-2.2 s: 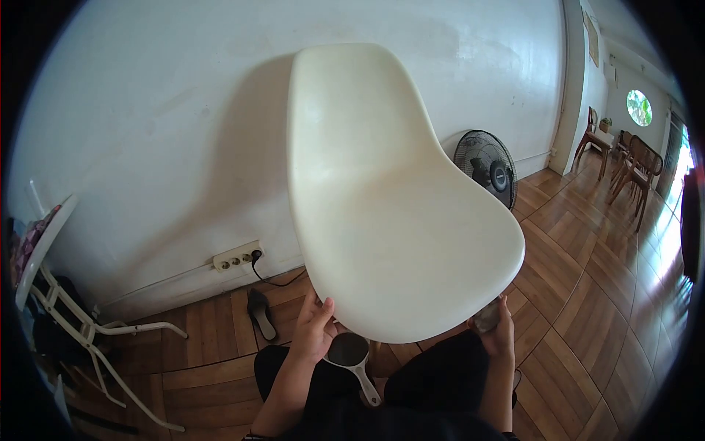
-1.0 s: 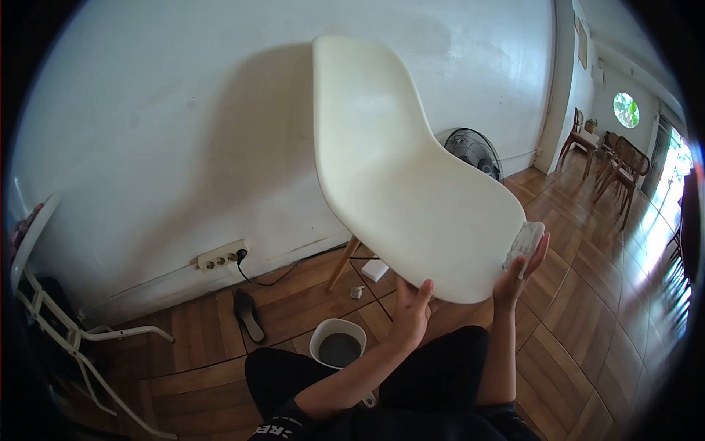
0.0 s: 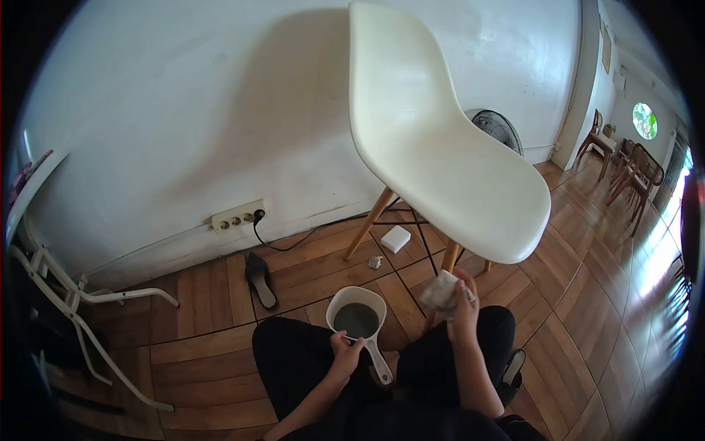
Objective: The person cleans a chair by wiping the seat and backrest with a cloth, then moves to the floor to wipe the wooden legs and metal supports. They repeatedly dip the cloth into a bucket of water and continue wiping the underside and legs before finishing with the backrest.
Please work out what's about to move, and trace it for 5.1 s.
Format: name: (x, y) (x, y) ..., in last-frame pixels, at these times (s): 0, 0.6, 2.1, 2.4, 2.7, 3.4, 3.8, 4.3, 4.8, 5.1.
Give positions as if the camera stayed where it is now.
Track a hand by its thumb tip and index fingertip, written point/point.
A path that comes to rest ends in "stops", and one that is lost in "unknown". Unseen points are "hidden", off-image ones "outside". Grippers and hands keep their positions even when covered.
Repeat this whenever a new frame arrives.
dirty white cleaning sponge cloth: (441, 292) (436, 311) (470, 306) (474, 299) (478, 292) (483, 283) (476, 284) (472, 293) (400, 274) (385, 257)
white plastic water dipper: (357, 318) (357, 318) (357, 318) (357, 318) (357, 318) (357, 318) (366, 321) (349, 305) (300, 280) (300, 283)
left hand: (360, 337)/(346, 333) (387, 219)/(373, 207) (379, 231)/(374, 233) (379, 234)/(374, 235) (383, 239)/(377, 241) (388, 247)/(382, 240) (357, 308)/(352, 302) (322, 293)/(327, 290) (278, 283)/(281, 281) (280, 289)/(282, 285)
right hand: (459, 280)/(451, 269) (438, 283)/(449, 279) (462, 288)/(471, 286) (466, 282)/(474, 278) (470, 274)/(476, 271) (475, 264)/(481, 264) (473, 264)/(482, 265) (470, 268)/(481, 267) (393, 248)/(406, 244) (380, 225)/(402, 218)

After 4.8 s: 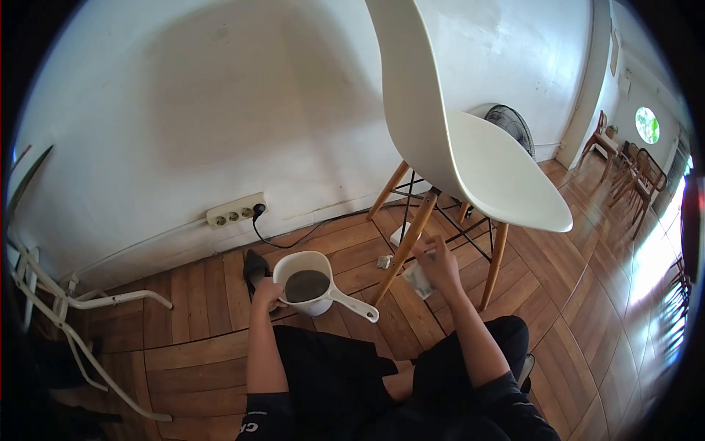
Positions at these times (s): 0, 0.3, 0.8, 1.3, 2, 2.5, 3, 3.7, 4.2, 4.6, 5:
white plastic chair with wooden legs: (452, 158) (452, 157) (451, 155) (458, 165) (477, 159) (481, 155) (487, 144) (476, 141) stops
dirty white cleaning sponge cloth: (419, 279) (404, 261) (403, 266) (410, 281) (436, 303) (448, 310) (471, 312) (564, 134) (571, 173) (570, 175) (566, 193)
left hand: (281, 285)/(284, 283) (283, 291)/(284, 286) (284, 283)/(274, 282) (351, 257)/(342, 237) (411, 190)/(401, 180) (401, 195)/(393, 194) (392, 204)/(383, 200) (456, 289)/(454, 265) (456, 287)/(455, 266) (457, 288)/(455, 269) (456, 290)/(455, 272)
right hand: (413, 251)/(425, 247) (400, 225)/(422, 218) (399, 234)/(421, 218) (406, 253)/(437, 230) (426, 273)/(445, 246) (434, 284)/(448, 261) (455, 299)/(471, 275) (521, 165)/(536, 107) (515, 216)/(551, 154) (521, 214)/(554, 156) (514, 226)/(546, 172)

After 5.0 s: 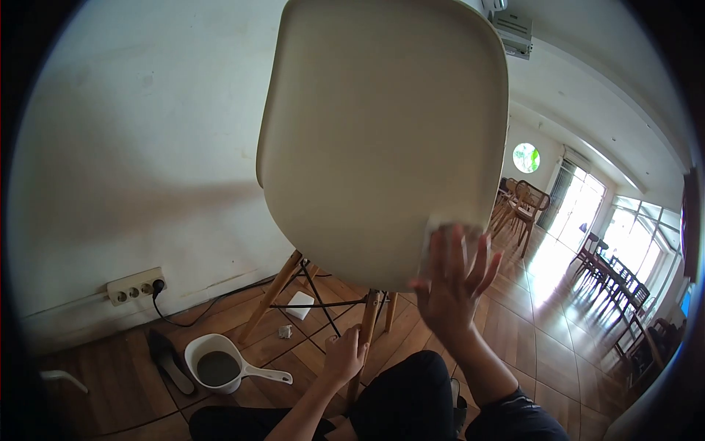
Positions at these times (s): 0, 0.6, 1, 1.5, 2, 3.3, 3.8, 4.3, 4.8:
dirty white cleaning sponge cloth: (452, 245) (440, 233) (436, 232) (444, 189) (445, 100) (324, 22) (278, 67) (263, 167) (303, 148)
right hand: (413, 278)/(433, 233) (399, 266)/(419, 219) (402, 259)/(417, 219) (416, 220)/(421, 177) (442, 135)/(422, 91) (318, 56)/(309, 22) (275, 93)/(271, 75) (263, 188)/(263, 172) (301, 185)/(293, 153)

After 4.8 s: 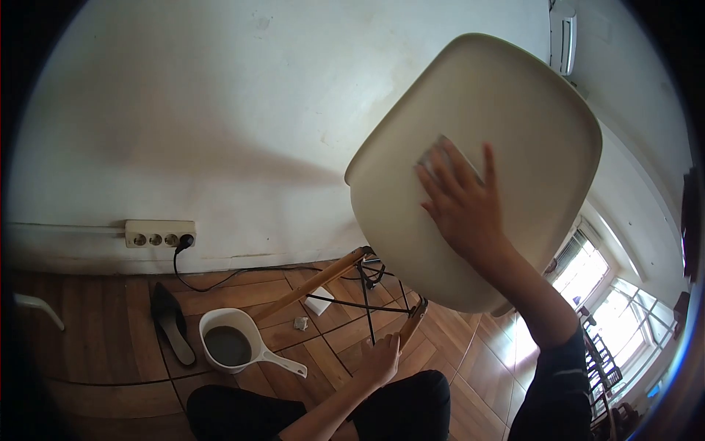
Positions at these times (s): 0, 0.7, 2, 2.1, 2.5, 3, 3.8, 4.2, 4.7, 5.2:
white plastic chair with wooden legs: (443, 229) (444, 231) (444, 232) (443, 231) (441, 233) (442, 234) (454, 254) (457, 261) stops
dirty white cleaning sponge cloth: (443, 165) (528, 83) (517, 54) (508, 47) (581, 109) (569, 217) (495, 318) (428, 336) (383, 351) (412, 307)
left hand: (399, 350)/(396, 334) (398, 351)/(395, 336) (395, 350)/(393, 336) (396, 350)/(393, 336) (395, 351)/(392, 337) (394, 349)/(392, 336) (394, 348)/(391, 334) (381, 359)/(376, 349) (367, 372)/(364, 365) (359, 380)/(349, 365)
right hand: (428, 197)/(431, 166) (520, 111)/(512, 75) (531, 68)/(514, 48) (528, 66)/(508, 44) (592, 134)/(587, 105) (566, 232)/(578, 208) (488, 335)/(499, 317) (420, 355)/(425, 335) (364, 373)/(378, 352) (384, 330)/(406, 306)

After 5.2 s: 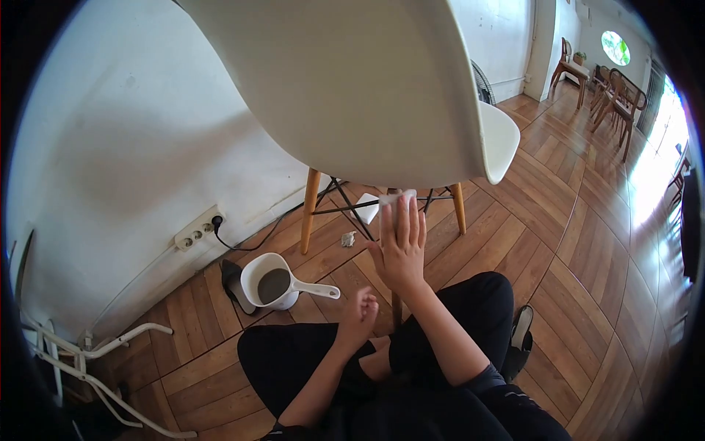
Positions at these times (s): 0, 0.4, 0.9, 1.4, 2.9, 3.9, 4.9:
white plastic chair with wooden legs: (380, 123) (378, 120) (371, 110) (375, 108) (379, 122) stops
dirty white cleaning sponge cloth: (398, 202) (399, 257) (387, 186) (392, 264) (387, 265) (389, 281) (388, 284)
left hand: (373, 300)/(364, 283) (406, 310)/(395, 295) (399, 306)/(387, 296) (380, 306)/(376, 295) (363, 295)/(363, 288) (368, 296)/(369, 289) (368, 299)/(370, 293)
right hand: (367, 240)/(385, 204) (372, 289)/(389, 257) (357, 219)/(378, 184) (369, 291)/(381, 261) (374, 267)/(386, 257) (387, 280)/(401, 262) (387, 283)/(401, 274)

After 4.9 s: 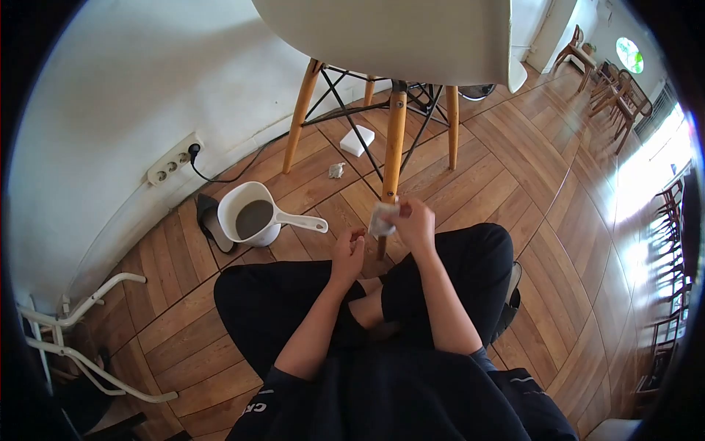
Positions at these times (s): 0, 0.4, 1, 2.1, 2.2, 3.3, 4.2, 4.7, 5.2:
white plastic chair with wooden legs: (391, 42) (391, 42) (392, 45) (347, 62) (347, 64) (353, 66) (350, 69) (349, 63) (347, 63)
dirty white cleaning sponge cloth: (382, 218) (384, 214) (378, 263) (399, 209) (401, 205) (412, 141) (401, 154) (385, 171) (362, 210)
left hand: (359, 235)/(361, 229) (364, 228)/(366, 223) (394, 204)/(382, 196) (346, 223)/(338, 214) stops
right hand: (382, 217)/(397, 210) (383, 211)/(398, 200) (380, 243)/(378, 238) (413, 202)/(400, 192) (418, 199)/(402, 188) (426, 135)/(422, 118) (410, 155)/(410, 133) (389, 177)/(386, 151) (360, 221)/(361, 194)

